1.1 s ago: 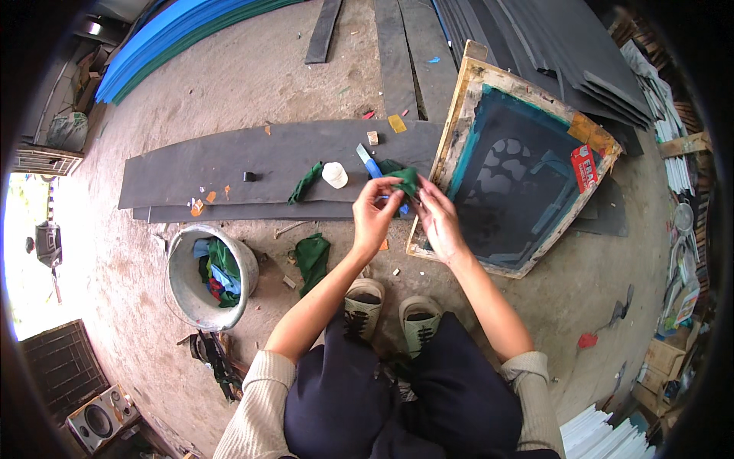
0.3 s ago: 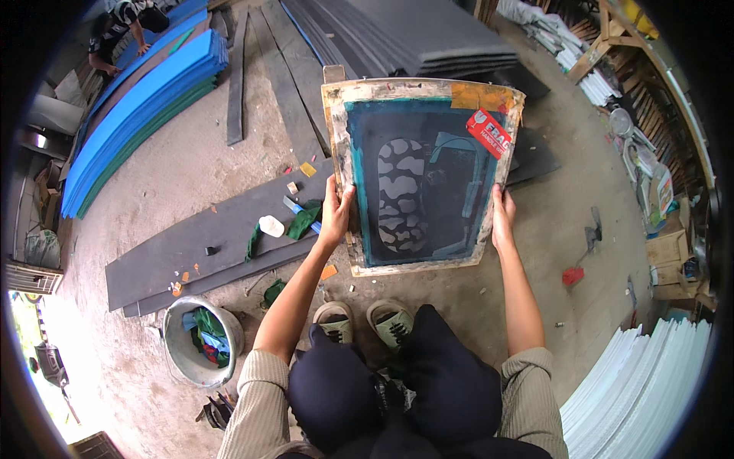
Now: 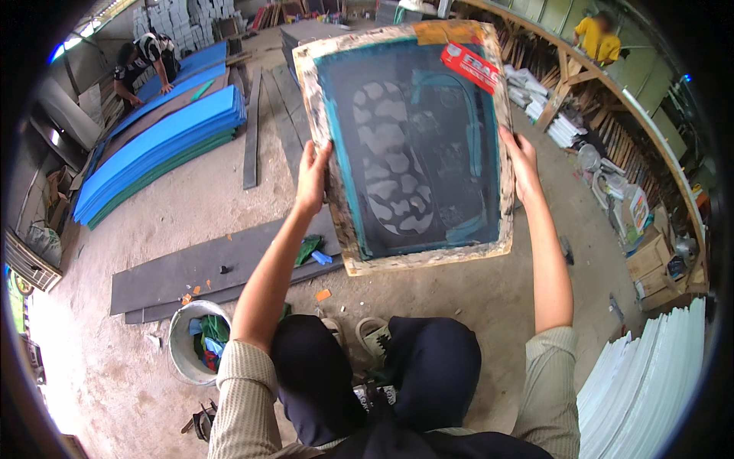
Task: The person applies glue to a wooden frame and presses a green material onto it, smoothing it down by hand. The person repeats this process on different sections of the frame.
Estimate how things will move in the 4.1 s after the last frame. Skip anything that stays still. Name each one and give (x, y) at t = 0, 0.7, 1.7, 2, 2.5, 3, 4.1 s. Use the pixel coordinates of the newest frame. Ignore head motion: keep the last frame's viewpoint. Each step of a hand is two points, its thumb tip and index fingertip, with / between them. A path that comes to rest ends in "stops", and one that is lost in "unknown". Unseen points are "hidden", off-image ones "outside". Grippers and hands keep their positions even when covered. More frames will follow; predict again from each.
wooden screen printing frame: (411, 147) (352, 133) (373, 162) (356, 173) (314, 177) (348, 170) outside
left hand: (325, 142)/(322, 139) (240, 152)/(243, 140) (301, 163)/(315, 170) (332, 156)/(345, 154) (347, 163)/(343, 168) (282, 170)/(267, 163) outside
right hand: (503, 129)/(497, 136) (473, 111)/(465, 109) (433, 137)/(452, 129) (365, 150)/(377, 134) (354, 155)/(365, 151) (430, 141)/(422, 135) outside

